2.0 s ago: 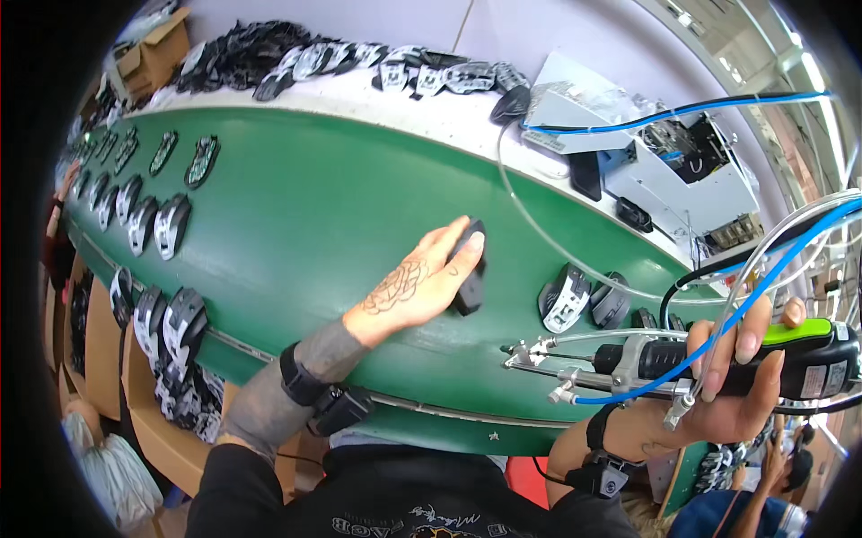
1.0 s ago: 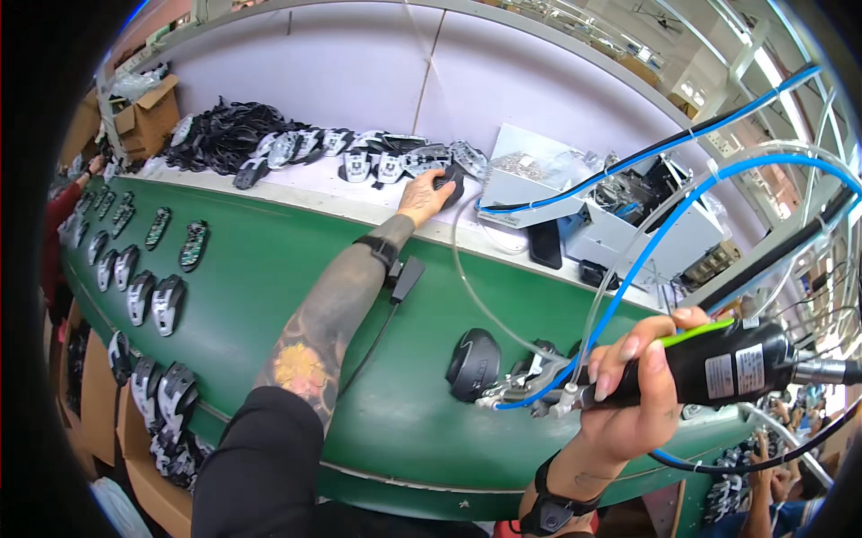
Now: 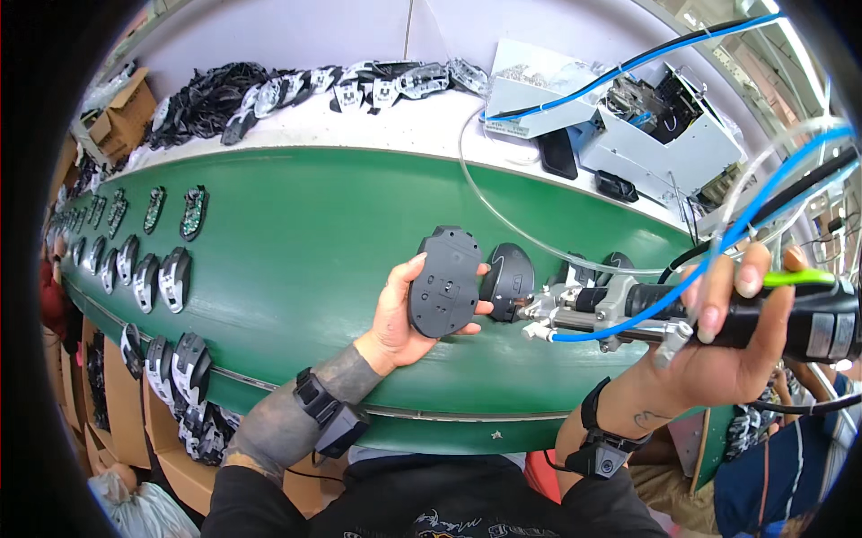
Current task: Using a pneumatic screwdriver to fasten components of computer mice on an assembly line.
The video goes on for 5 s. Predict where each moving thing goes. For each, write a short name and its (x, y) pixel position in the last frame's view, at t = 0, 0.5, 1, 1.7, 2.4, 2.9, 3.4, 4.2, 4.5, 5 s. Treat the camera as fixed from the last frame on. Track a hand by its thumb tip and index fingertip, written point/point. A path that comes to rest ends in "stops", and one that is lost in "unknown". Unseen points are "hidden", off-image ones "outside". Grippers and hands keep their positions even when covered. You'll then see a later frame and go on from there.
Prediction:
pneumatic screwdriver: (707, 312) (683, 297) (679, 298) (669, 297) (664, 327) (631, 333) (627, 328) (588, 347) (630, 332) (660, 324)
black computer mouse: (446, 281) (445, 295) (449, 300) (454, 307) (416, 270) (412, 271) (412, 268) (422, 281) (496, 300) (496, 300)
black and silver mouse top shell: (174, 278) (174, 278) (174, 278) (174, 278) (174, 278) (174, 278) (174, 278) (174, 278) (174, 278) (200, 275)
left hand: (416, 251)/(471, 254) (422, 265)/(465, 255) (434, 272)/(462, 247) (445, 277)/(468, 256) (405, 239)/(423, 224) (399, 241)/(419, 215) (399, 242)/(411, 220) (417, 254)/(430, 229) (425, 254)/(424, 227) (233, 241)/(209, 226)
right hand: (786, 302)/(793, 239) (787, 299)/(787, 238) (787, 296)/(784, 237) (779, 293)/(772, 238) (792, 344)/(795, 267) (765, 359)/(767, 270) (755, 358)/(766, 261) (728, 377)/(736, 289) (721, 300)/(715, 234) (729, 281)/(736, 221)

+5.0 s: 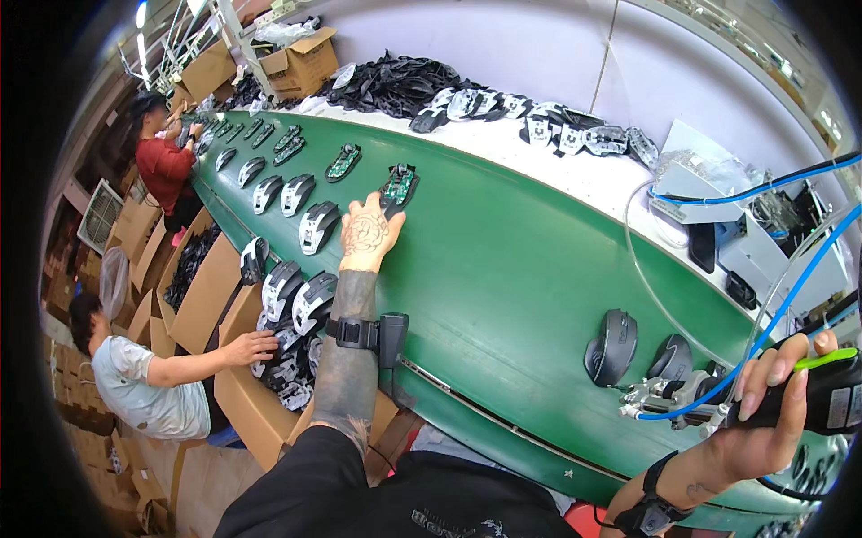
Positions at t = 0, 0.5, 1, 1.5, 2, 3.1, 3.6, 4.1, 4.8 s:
pneumatic screwdriver: (748, 401) (753, 398) (764, 395) (784, 394) (781, 406) (763, 396) (767, 394) (749, 405) (730, 391)
black and silver mouse top shell: (366, 231) (395, 178) (414, 192) (517, 259) hidden hidden hidden hidden hidden
black mouse base with circuit board: (399, 187) (401, 180) (418, 196) (520, 264) (585, 338) (582, 322) (587, 340) (570, 297) (576, 307)
left hand: (399, 217)/(380, 194) (416, 184)/(408, 164) (434, 199)/(424, 180) (532, 274)/(529, 245) (591, 314)/(605, 299) (589, 294)/(603, 280) (593, 311)/(617, 295) (569, 267)/(584, 253) (571, 276)/(592, 260)
right hand: (802, 375)/(818, 333) (788, 374)/(810, 332) (780, 368)/(806, 334) (785, 367)/(810, 334) (823, 398)/(837, 372) (835, 431)/(848, 375) (828, 408)/(839, 365) (829, 435)/(845, 373) (805, 426)/(820, 357)

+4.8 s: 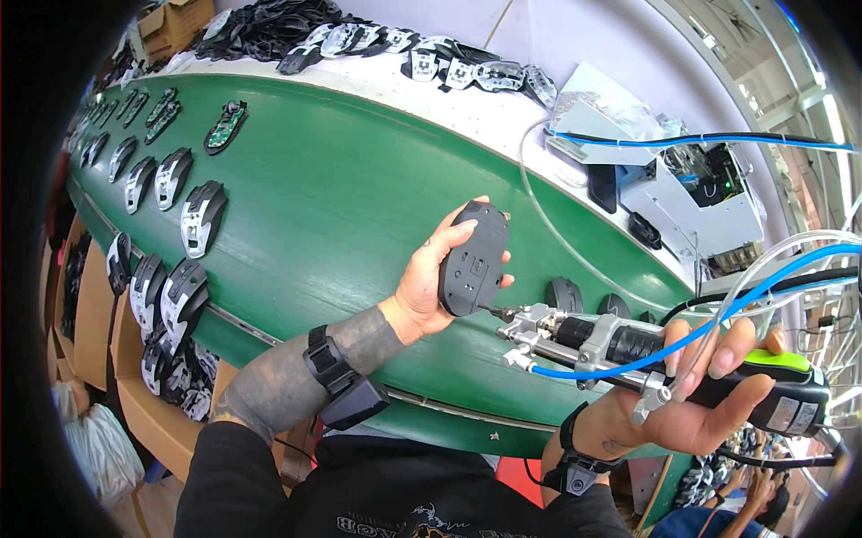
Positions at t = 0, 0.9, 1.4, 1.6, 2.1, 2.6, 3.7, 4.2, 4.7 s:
pneumatic screwdriver: (680, 356) (678, 374) (680, 365) (706, 360) (700, 350) (707, 346) (711, 335) (720, 311) (704, 332)
black and silver mouse top shell: hidden hidden (481, 279) (541, 299) stops
black mouse base with circuit board: (474, 258) (480, 269) (481, 291) (530, 305) stops
black and silver mouse top shell: (202, 218) (202, 218) (202, 218) (202, 218) (232, 126) (242, 110) (289, 128) (394, 189) hidden
black mouse base with circuit board: (226, 126) (226, 126) (226, 126) (226, 126) (226, 126) (248, 112) (294, 128) (401, 193) (464, 271)
left hand: (468, 224)/(489, 203) (482, 236)/(497, 218) (514, 249)/(500, 223) (406, 211)/(385, 163) (262, 122)/(231, 110) (264, 110)/(244, 94) (317, 140)/(298, 115) (415, 219)/(420, 185) (460, 240)/(485, 236)
right hand: (768, 394)/(779, 329) (771, 419)/(789, 350) (763, 353)/(766, 303) (761, 338)/(771, 302) (754, 322)/(766, 287) (750, 329)/(764, 290) (722, 312)/(748, 280) (726, 284)/(731, 265) (792, 389)/(775, 279)

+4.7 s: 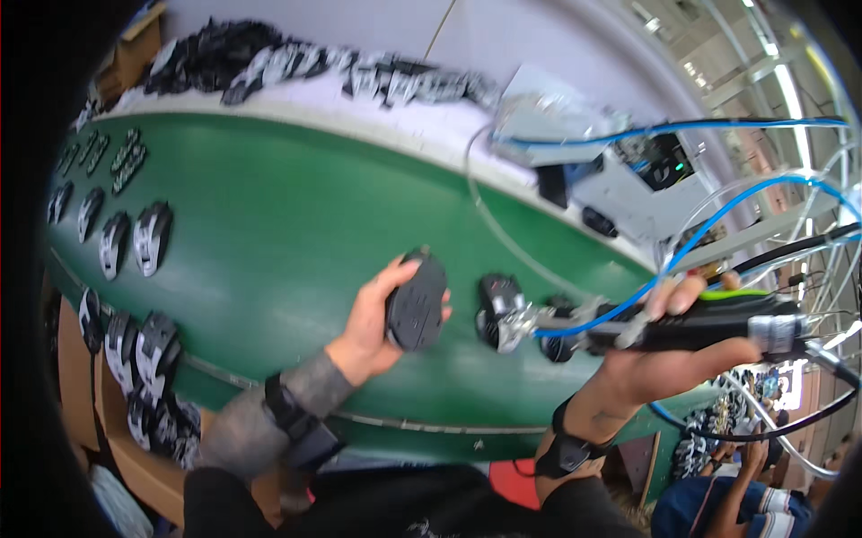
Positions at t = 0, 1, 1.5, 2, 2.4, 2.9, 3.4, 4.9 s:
pneumatic screwdriver: (660, 325) (630, 325) (645, 326) (636, 330) (628, 357) (611, 368) (641, 376) (643, 352)
black mouse base with circuit board: (416, 301) (425, 322) (425, 321) (433, 337) (393, 288) (398, 294) (398, 289) (478, 325)
black and silver mouse top shell: (151, 238) (151, 238) (151, 238) (151, 238) (151, 238) (151, 238) (151, 238) (203, 225)
left hand: (410, 267)/(433, 259) (425, 296)/(451, 272) (425, 290)/(442, 271) (440, 310)/(465, 289) (387, 257)/(405, 232) (391, 265)/(411, 231) (399, 260)/(403, 236) (226, 214)/(189, 197)
right hand: (758, 366)/(727, 264) (748, 363)/(714, 308) (754, 393)/(723, 307) (749, 400)/(717, 316) (746, 417)/(718, 324) (738, 425)/(683, 363) (753, 436)/(730, 341) (735, 362)/(693, 298)

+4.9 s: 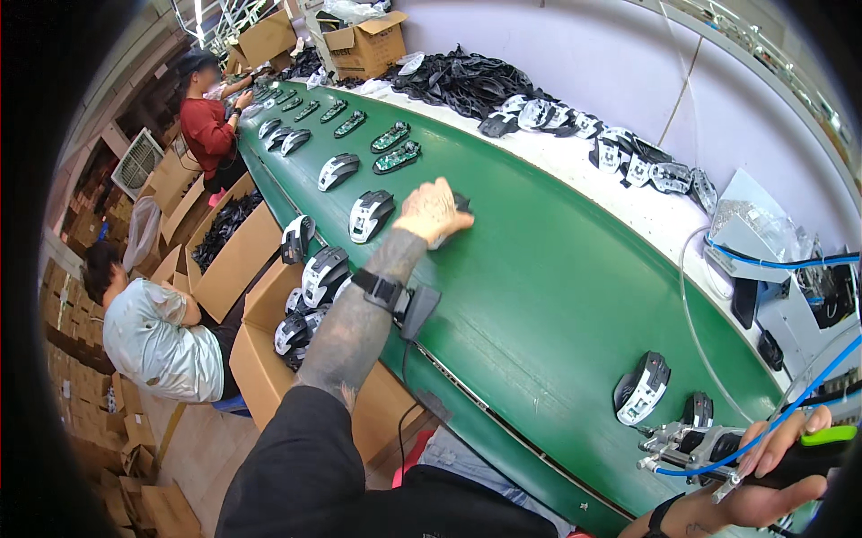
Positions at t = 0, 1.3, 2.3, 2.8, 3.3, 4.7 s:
pneumatic screwdriver: (761, 453) (773, 435) (776, 445) (775, 445) (774, 442) (747, 472)
black and silver mouse top shell: (446, 219) (493, 202) hidden hidden hidden hidden
black mouse base with circuit board: (396, 157) (490, 212) (641, 375) (639, 381) (637, 386) (626, 347)
left hand: (471, 220)/(438, 192) (501, 219)/(500, 183) (637, 344)/(659, 339) (638, 355)/(660, 343) (643, 360)/(658, 354) (621, 316)/(641, 303)

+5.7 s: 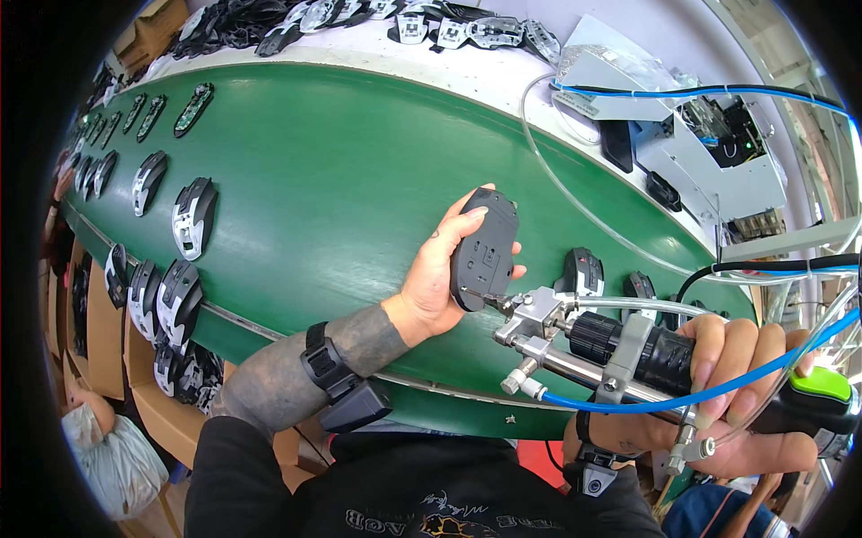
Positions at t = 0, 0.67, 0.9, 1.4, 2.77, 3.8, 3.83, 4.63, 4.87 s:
pneumatic screwdriver: (694, 369) (726, 353) (738, 348) (739, 337) (733, 338) (731, 326) (731, 326) (725, 324) (723, 353)
black mouse base with circuit board: (483, 250) (507, 266) stops
black and silver mouse top shell: (194, 217) (194, 217) (215, 203) (201, 105) (436, 177) hidden hidden hidden hidden
black mouse base with circuit board: (194, 109) (194, 109) (194, 109) (194, 109) (437, 185) (495, 266) (494, 258) (504, 279) (463, 235)
left hand: (474, 212)/(492, 191) (316, 199)/(284, 158) (238, 182)/(200, 175) (214, 107)/(198, 90) (443, 190)/(432, 144) (481, 229)/(509, 209) (480, 225)/(505, 206) (508, 252)/(526, 231) (460, 200)/(476, 186)
right hand: (796, 476)/(796, 353) (818, 397)/(797, 302) (823, 386)/(802, 299) (824, 406)/(807, 294) (827, 395)/(807, 300) (817, 421)/(816, 314) (817, 423)/(817, 316) (813, 426)/(814, 312) (813, 448)/(819, 343)

